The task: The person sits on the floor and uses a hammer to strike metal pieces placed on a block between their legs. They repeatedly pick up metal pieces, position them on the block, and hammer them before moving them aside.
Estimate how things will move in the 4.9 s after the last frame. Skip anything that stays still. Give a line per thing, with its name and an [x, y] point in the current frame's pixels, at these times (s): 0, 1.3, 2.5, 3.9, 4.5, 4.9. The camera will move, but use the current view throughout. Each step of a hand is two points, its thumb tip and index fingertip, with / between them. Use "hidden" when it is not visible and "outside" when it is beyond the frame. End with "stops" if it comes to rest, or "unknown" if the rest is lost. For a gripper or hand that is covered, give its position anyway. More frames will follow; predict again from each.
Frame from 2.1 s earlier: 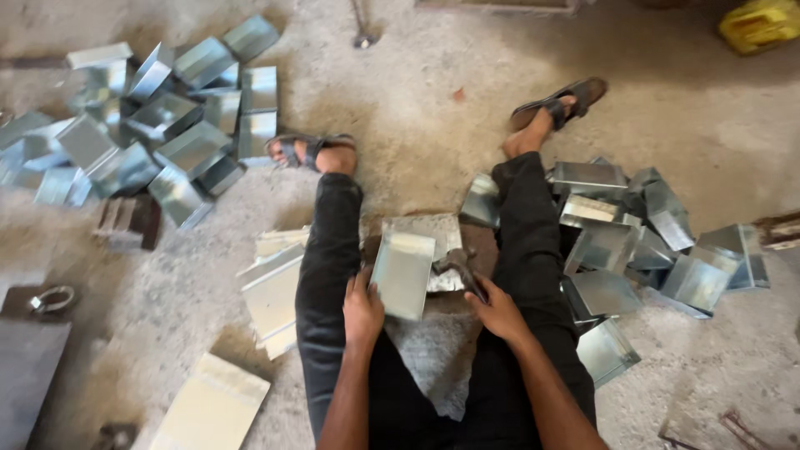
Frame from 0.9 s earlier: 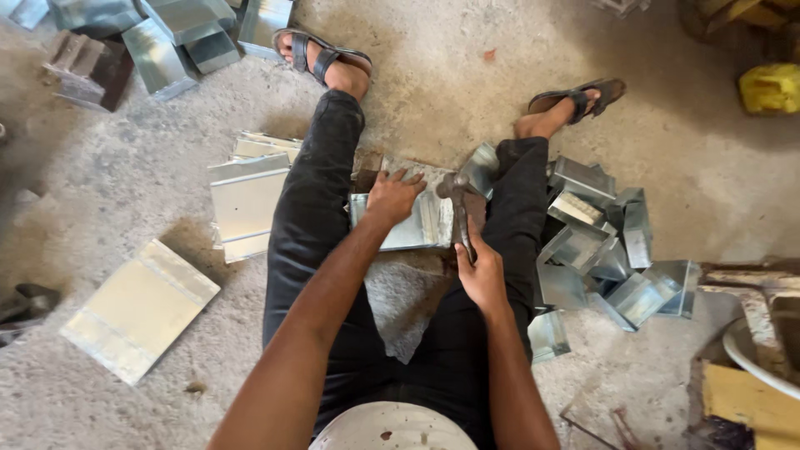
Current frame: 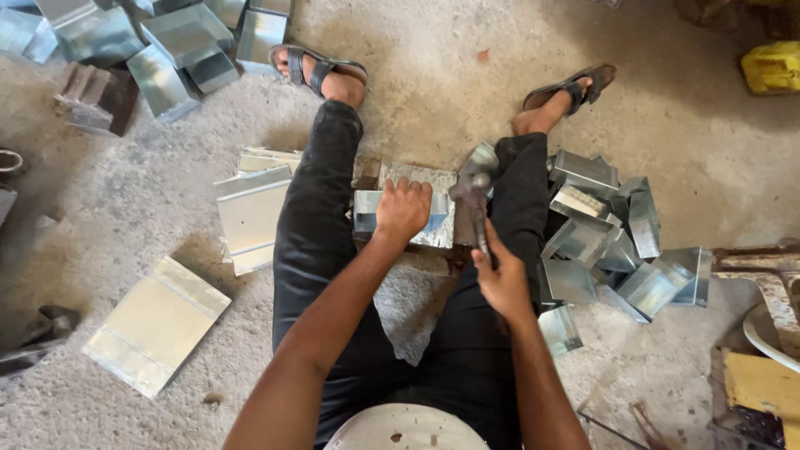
ball-peen hammer: [479, 225] [458, 226] [435, 233] [481, 255] [478, 270] [484, 267]
folded sheet-metal tray: [400, 211] [438, 200] [449, 195] [402, 210] [398, 202] [401, 219]
left hand: [424, 197]/[421, 194] [417, 217]/[411, 192] [420, 215]/[413, 190] [419, 192]/[420, 185] [436, 222]/[416, 221] [436, 190]/[413, 200]
right hand: [471, 250]/[484, 219] [449, 267]/[465, 227] [437, 263]/[444, 231] [471, 263]/[484, 237] [467, 277]/[484, 254] [467, 282]/[492, 259]

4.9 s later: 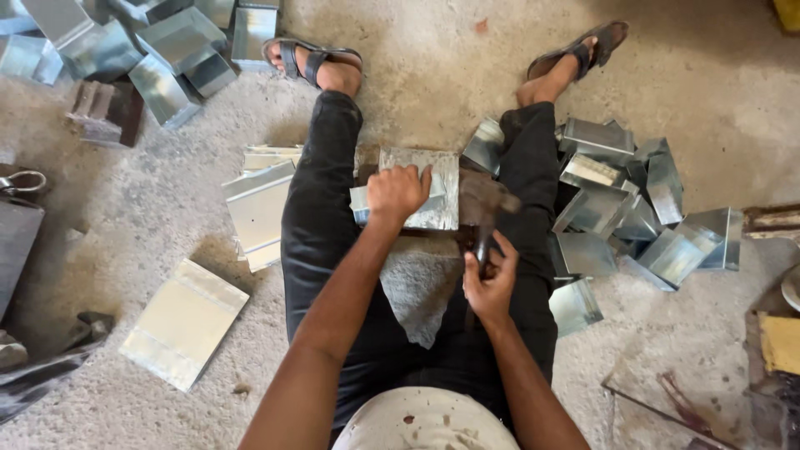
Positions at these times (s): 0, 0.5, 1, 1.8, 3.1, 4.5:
ball-peen hammer: [484, 240] [461, 256] [431, 216] [476, 249] [466, 223] [488, 205]
folded sheet-metal tray: [398, 200] [432, 174] [447, 160] [382, 174] [414, 221] [408, 202]
left hand: [429, 167]/[408, 179] [400, 176]/[403, 172] [409, 170]/[415, 181] [431, 187]/[414, 184] [428, 205]/[437, 191] [433, 187]/[431, 187]
right hand: [467, 257]/[492, 232] [453, 285]/[471, 252] [445, 255]/[453, 217] [468, 267]/[482, 236] [463, 223]/[471, 205] [485, 213]/[492, 184]

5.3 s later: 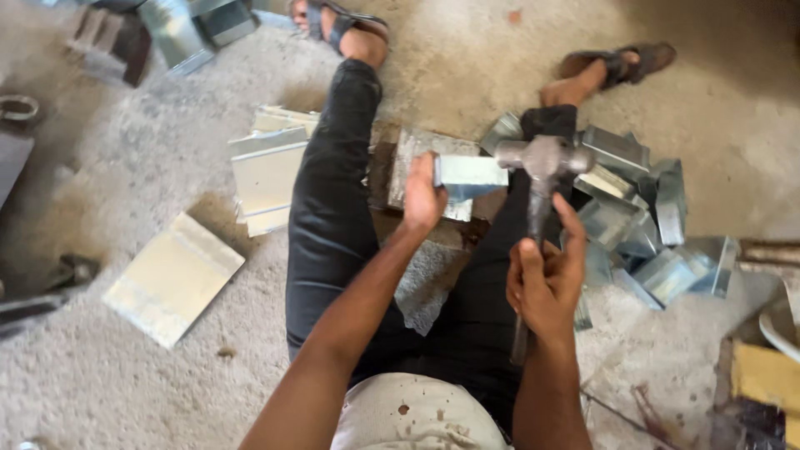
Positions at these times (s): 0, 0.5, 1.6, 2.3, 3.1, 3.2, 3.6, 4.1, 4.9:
ball-peen hammer: [536, 219] [474, 193] [502, 201] [479, 237] [488, 235] [487, 268] [562, 261] [514, 218] [470, 217]
folded sheet-metal tray: [471, 175] [462, 177] [416, 188] [413, 161] [411, 190] [414, 192] [467, 164] [469, 170] [467, 170]
left hand: [438, 188]/[439, 161] [441, 188]/[438, 166] [443, 173]/[444, 172] [444, 199]/[434, 191] [459, 163]/[441, 176] [455, 163]/[439, 176] [426, 162]/[430, 161] [429, 168]/[428, 157] [424, 162]/[434, 178]
right hand: [527, 243]/[556, 199] [468, 214]/[484, 169] [495, 211]/[510, 182] [476, 233]/[489, 210] [483, 241]/[498, 228] [471, 258]/[484, 248] [552, 286]/[586, 275] [500, 240]/[522, 231] [465, 231]/[479, 209]

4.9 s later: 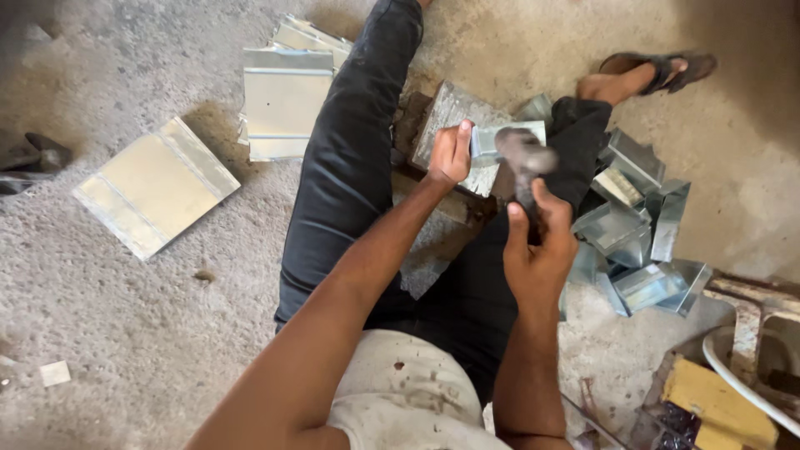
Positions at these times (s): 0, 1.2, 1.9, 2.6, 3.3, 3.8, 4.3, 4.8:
ball-peen hammer: [525, 194] [495, 221] [529, 213] [506, 212] [531, 191] [497, 210] [496, 210] [496, 221]
folded sheet-metal tray: [506, 141] [441, 138] [442, 177] [433, 170] [428, 162] [417, 160] outside hidden
left hand: [465, 121]/[467, 141] [439, 155]/[441, 113] [419, 162]/[423, 122] [410, 161]/[411, 122] [401, 153]/[402, 110] [393, 152]/[380, 119] outside [419, 200]/[423, 192]
right hand: [515, 207]/[536, 188] [470, 213]/[484, 206] [485, 212]/[514, 194] [476, 210]/[497, 189] [482, 200]/[504, 168] [469, 201]/[485, 181] [467, 205]/[484, 186] [520, 227]/[527, 216]

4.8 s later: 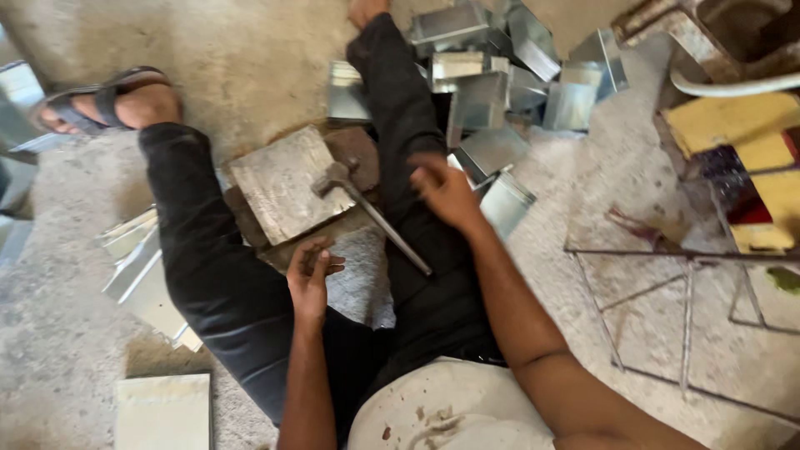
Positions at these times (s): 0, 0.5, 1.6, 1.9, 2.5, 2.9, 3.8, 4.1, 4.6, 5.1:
folded sheet-metal tray: [506, 204] [506, 204] [285, 274] [260, 242] [267, 238] [271, 241] [251, 236] [265, 226] [258, 231] [258, 231]
folded sheet-metal tray: [534, 41] [534, 41] [534, 41] [534, 41] [549, 57] [521, 100] [460, 192] [477, 206] stops
folded sheet-metal tray: [479, 104] [479, 104] [479, 104] [479, 104] [479, 104] [479, 104] [479, 104] [479, 104] [468, 88] [465, 92]
left hand: [324, 251]/[324, 240] [321, 251]/[325, 244] [258, 284]/[237, 265] [224, 239]/[216, 225] [229, 235]/[236, 237] [235, 236]/[235, 231] [218, 231]/[221, 234] [237, 202]/[211, 205] [510, 130]/[499, 80] [485, 110]/[467, 73]
right hand: [420, 179]/[417, 164] [476, 246]/[490, 236] [343, 303]/[334, 294] [483, 128]/[512, 86] [490, 58]/[511, 39] unknown

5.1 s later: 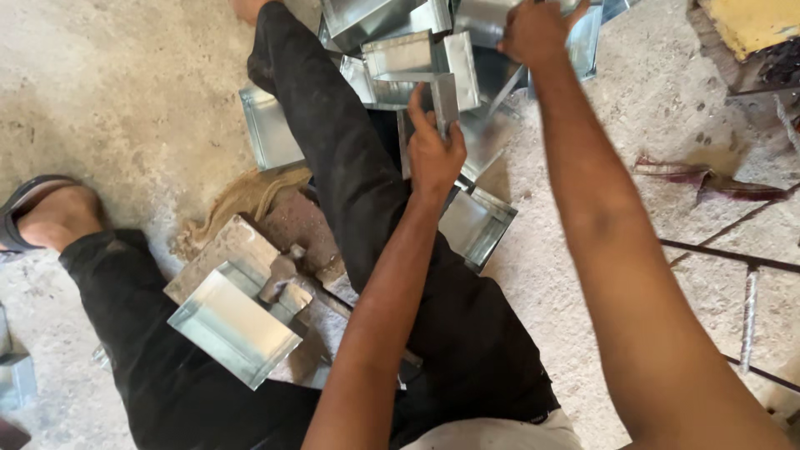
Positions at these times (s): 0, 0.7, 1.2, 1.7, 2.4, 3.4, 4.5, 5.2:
folded sheet-metal tray: [422, 106] [454, 185] [462, 182] [467, 184] [477, 265] hidden hidden hidden
folded sheet-metal tray: [498, 81] [499, 215] [501, 213] [501, 213] hidden hidden hidden hidden
folded sheet-metal tray: [578, 44] [578, 44] [578, 44] [550, 65] [450, 205] [453, 197] hidden hidden
folded sheet-metal tray: [593, 55] [593, 55] [593, 55] [593, 55] [593, 55] [555, 85] [492, 161] [479, 154]
folded sheet-metal tray: hidden hidden hidden hidden hidden [586, 37] hidden [608, 108]
left hand: [454, 124]/[418, 84] [472, 250]/[469, 243] [488, 222]/[487, 206] [482, 205]/[479, 193] [448, 235]/[426, 207] [458, 208]/[443, 182] [454, 213]/[453, 184] [469, 182]/[470, 157]
right hand: [504, 49]/[516, 33] [487, 236]/[480, 224] [562, 57]/[586, 18] [556, 41]/[553, 27] [466, 175]/[470, 167] [533, 91]/[535, 87] unknown

